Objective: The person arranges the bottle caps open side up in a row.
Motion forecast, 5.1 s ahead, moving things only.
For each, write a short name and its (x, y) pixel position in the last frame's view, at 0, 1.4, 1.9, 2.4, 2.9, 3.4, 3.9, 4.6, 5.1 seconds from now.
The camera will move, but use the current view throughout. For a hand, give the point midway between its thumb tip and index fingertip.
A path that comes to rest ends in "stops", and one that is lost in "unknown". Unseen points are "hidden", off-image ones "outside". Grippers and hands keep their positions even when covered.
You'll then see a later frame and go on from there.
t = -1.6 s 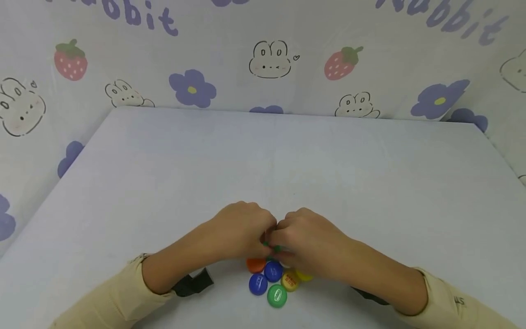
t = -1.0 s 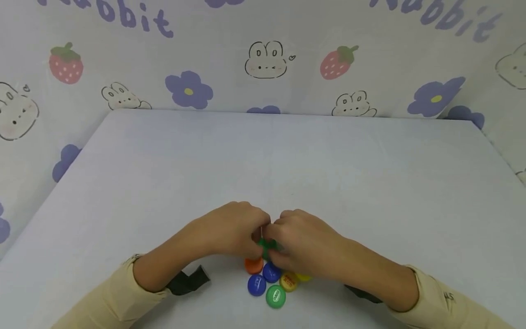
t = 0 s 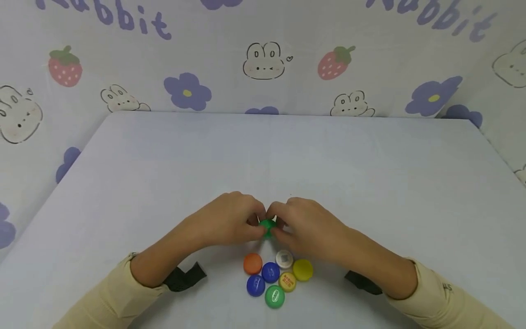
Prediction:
dark green bottle cap: (267, 228) (260, 205) (256, 202) stops
left hand: (268, 225) (261, 203) (258, 205) (256, 206) (254, 208) (259, 208) (287, 230) (292, 236) (294, 240)
right hand: (275, 223) (267, 204) (264, 205) (263, 205) (266, 202) (284, 215) (298, 234) (299, 242) (301, 240)

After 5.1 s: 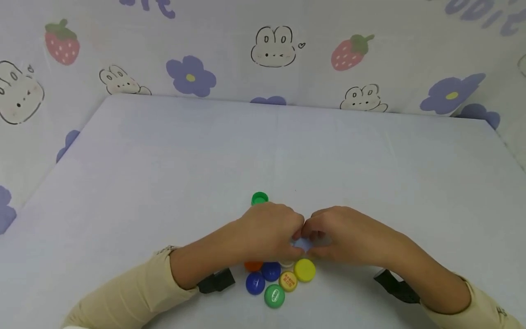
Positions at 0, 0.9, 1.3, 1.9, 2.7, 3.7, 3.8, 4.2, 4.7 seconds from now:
pale lavender bottle cap: (302, 246) (303, 247) (301, 242) (299, 238) (296, 225) (287, 199) (284, 198) (278, 202) (278, 202)
left hand: (299, 239) (298, 245) (301, 242) (298, 237) (296, 222) (285, 199) (283, 198) (277, 200) (277, 200)
right hand: (306, 240) (304, 245) (304, 243) (304, 237) (301, 218) (291, 201) (289, 199) (284, 200) (282, 201)

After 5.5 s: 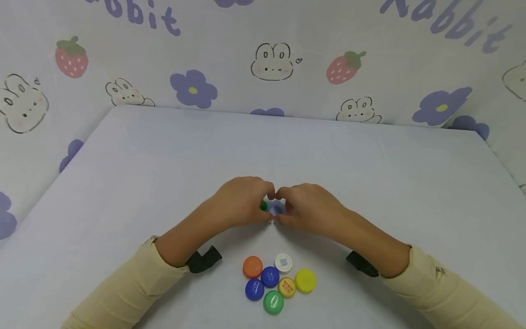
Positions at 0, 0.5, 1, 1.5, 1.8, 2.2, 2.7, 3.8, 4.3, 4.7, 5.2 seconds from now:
orange bottle cap: (252, 267) (252, 267) (252, 267) (255, 268) (255, 267) (256, 264) (259, 254) (262, 248) stops
left hand: (276, 205) (262, 251) (253, 263) (253, 259) (254, 260) (255, 258) (258, 249) (261, 246) (262, 249) unknown
right hand: (281, 206) (272, 242) (264, 265) (263, 263) (264, 263) (261, 264) (260, 253) (267, 250) stops

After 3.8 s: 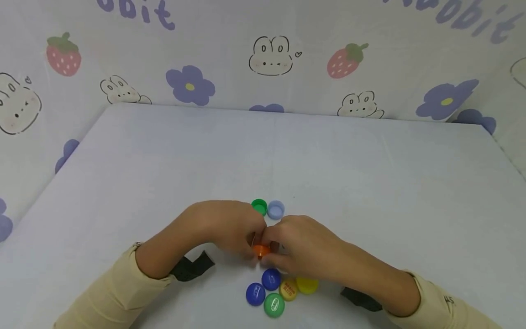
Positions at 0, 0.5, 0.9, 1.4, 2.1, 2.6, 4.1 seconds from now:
orange bottle cap: (261, 249) (262, 251) (263, 250) (263, 251) (274, 219) (290, 190) (294, 210)
right hand: (267, 251) (268, 252) (269, 252) (270, 251) (281, 214) (294, 187) (296, 210)

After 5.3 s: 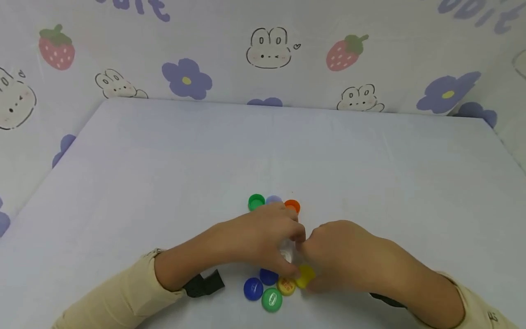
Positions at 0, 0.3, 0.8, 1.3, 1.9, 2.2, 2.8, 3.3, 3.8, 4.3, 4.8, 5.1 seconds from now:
plain yellow bottle cap: (305, 276) (305, 276) (306, 269) (309, 263) (307, 253) (306, 256) (305, 257) (306, 256) (306, 255) (309, 237) (312, 212) (313, 206)
left hand: (299, 252) (298, 258) (297, 257) (302, 253) (297, 244) (297, 246) (297, 252) (298, 253) (298, 253) (301, 232) (305, 213) (299, 209)
right hand: (313, 266) (311, 271) (314, 260) (311, 256) (302, 251) (308, 257) (313, 251) (313, 253) (311, 254) (315, 234) (317, 213) (318, 209)

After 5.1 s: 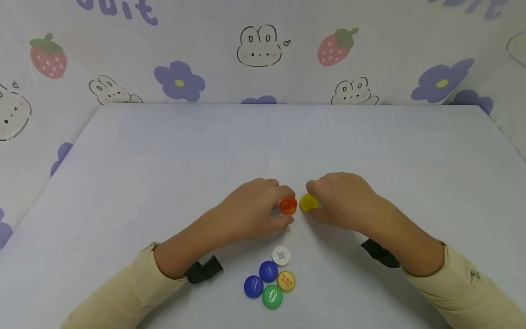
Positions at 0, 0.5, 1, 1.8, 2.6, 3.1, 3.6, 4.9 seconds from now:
white bottle cap: (281, 256) (281, 256) (281, 256) (285, 251) (286, 261) (287, 260) (287, 257) (312, 211)
left hand: (294, 206) (284, 227) (289, 251) (288, 249) (285, 248) (287, 252) (286, 251) (312, 208)
right hand: (314, 206) (314, 213) (295, 253) (293, 250) (292, 250) (295, 253) (294, 256) (316, 214)

